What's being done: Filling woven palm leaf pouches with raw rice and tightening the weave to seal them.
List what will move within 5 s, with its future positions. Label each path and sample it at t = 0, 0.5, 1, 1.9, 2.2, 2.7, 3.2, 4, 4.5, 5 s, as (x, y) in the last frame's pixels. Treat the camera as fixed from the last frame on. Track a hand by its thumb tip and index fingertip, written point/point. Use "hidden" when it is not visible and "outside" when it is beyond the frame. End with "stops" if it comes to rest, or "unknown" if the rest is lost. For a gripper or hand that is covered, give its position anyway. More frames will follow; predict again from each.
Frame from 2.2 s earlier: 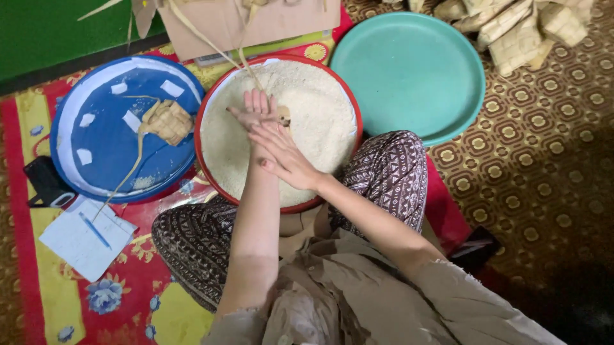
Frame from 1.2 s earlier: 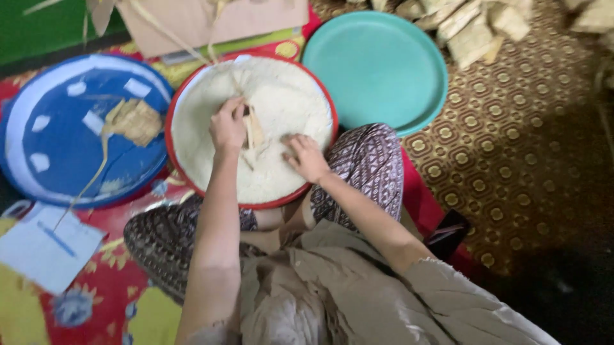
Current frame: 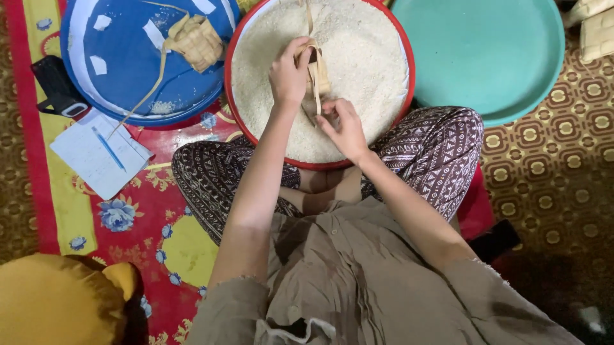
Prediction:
woven palm leaf pouch: (315, 75) (336, 57) (338, 85) (350, 85) (357, 76) (346, 70) (347, 70) (355, 77) (361, 79) (357, 74)
left hand: (309, 50)/(307, 40) (314, 32)/(311, 19) (323, 57)/(320, 45) (347, 66)/(344, 55) (355, 65)/(353, 56) (349, 60)/(345, 54) (351, 63)/(351, 56) (359, 91)/(353, 62) (365, 98)/(359, 73) (360, 98)/(357, 74)
right hand: (319, 116)/(323, 109) (332, 107)/(333, 104) (331, 118)/(340, 114) (334, 117)/(357, 66) (337, 116)/(360, 63) (329, 107)/(350, 64) (337, 114)/(352, 71) (337, 109)/(356, 66) (358, 75)/(357, 67) (364, 60)/(361, 59)

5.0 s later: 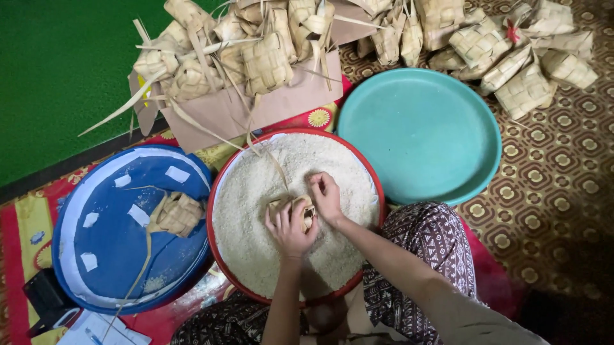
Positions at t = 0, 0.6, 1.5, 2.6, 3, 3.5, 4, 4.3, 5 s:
woven palm leaf pouch: (296, 214) (292, 214) (291, 219) (297, 215) (294, 213) (274, 218) (272, 213) stops
left hand: (317, 215)/(306, 199) (312, 214)/(302, 199) (313, 217)/(300, 202) (316, 216)/(302, 202) (313, 215)/(298, 202) (297, 218)/(283, 203) (294, 214)/(286, 199) stops
right hand: (312, 181)/(309, 181) (313, 181)/(310, 182) (308, 182)/(307, 185) (305, 181)/(304, 187) (302, 181)/(301, 187) (293, 188)/(290, 189) (310, 157)/(304, 162) (305, 180)/(301, 182) (279, 187)/(275, 194)

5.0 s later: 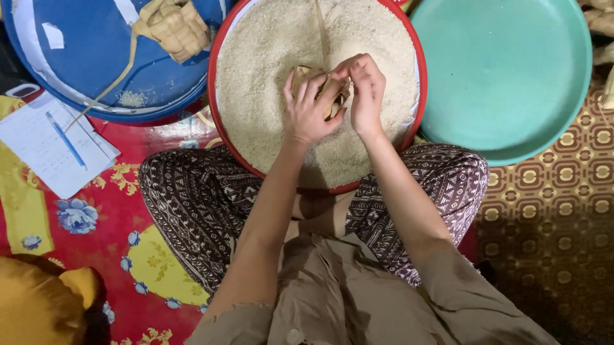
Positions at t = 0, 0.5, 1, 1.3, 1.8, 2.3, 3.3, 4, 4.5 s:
right hand: (356, 66)/(344, 73) (379, 61)/(362, 60) (392, 54)/(380, 68) (366, 54)/(349, 64) (376, 62)/(361, 56) (391, 56)/(377, 75) (389, 67)/(374, 68) (381, 60)/(364, 64) (399, 63)/(385, 68)

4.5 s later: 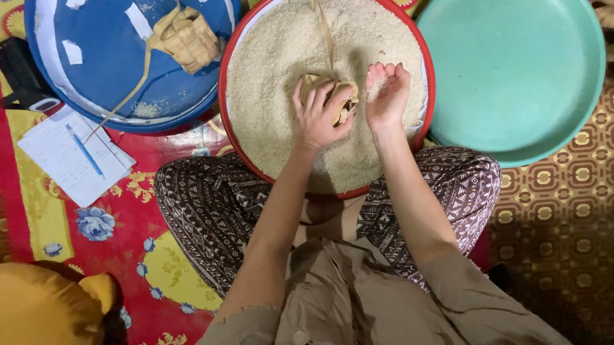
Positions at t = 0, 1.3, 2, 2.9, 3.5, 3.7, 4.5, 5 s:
right hand: (404, 65)/(390, 71) (370, 69)/(351, 78) (390, 76)/(382, 79) (375, 73)/(363, 78) (362, 68)/(344, 78) (360, 74)/(350, 78) (368, 67)/(351, 75) (372, 75)/(364, 79)

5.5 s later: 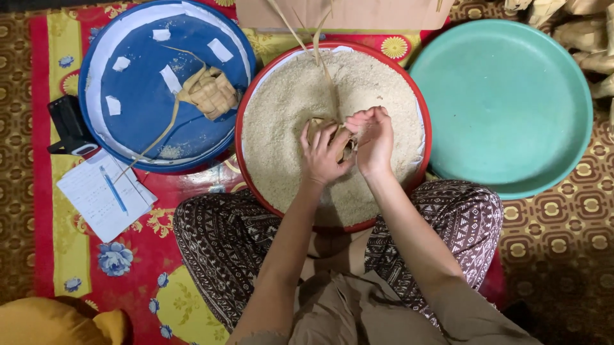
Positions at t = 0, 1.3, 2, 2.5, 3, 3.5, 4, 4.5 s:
right hand: (380, 107)/(368, 114) (356, 113)/(345, 122) (390, 105)/(380, 111) (371, 109)/(361, 115) (394, 108)/(379, 114) (363, 112)/(353, 116) (378, 113)/(374, 116) (367, 108)/(362, 111)

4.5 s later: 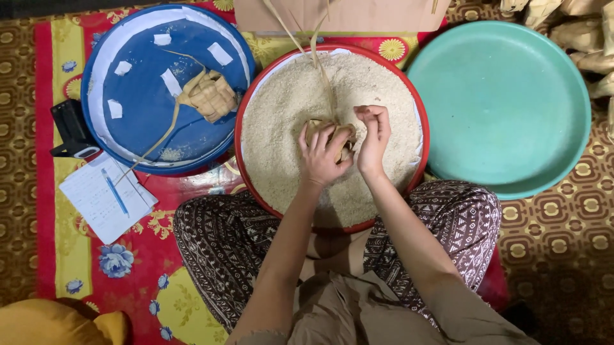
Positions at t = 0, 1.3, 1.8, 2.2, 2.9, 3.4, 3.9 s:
right hand: (367, 111)/(362, 113) (369, 117)/(360, 123) (394, 110)/(379, 115) (359, 118)/(350, 122) (391, 111)/(381, 115) (375, 111)/(369, 115) (389, 113)/(377, 116)

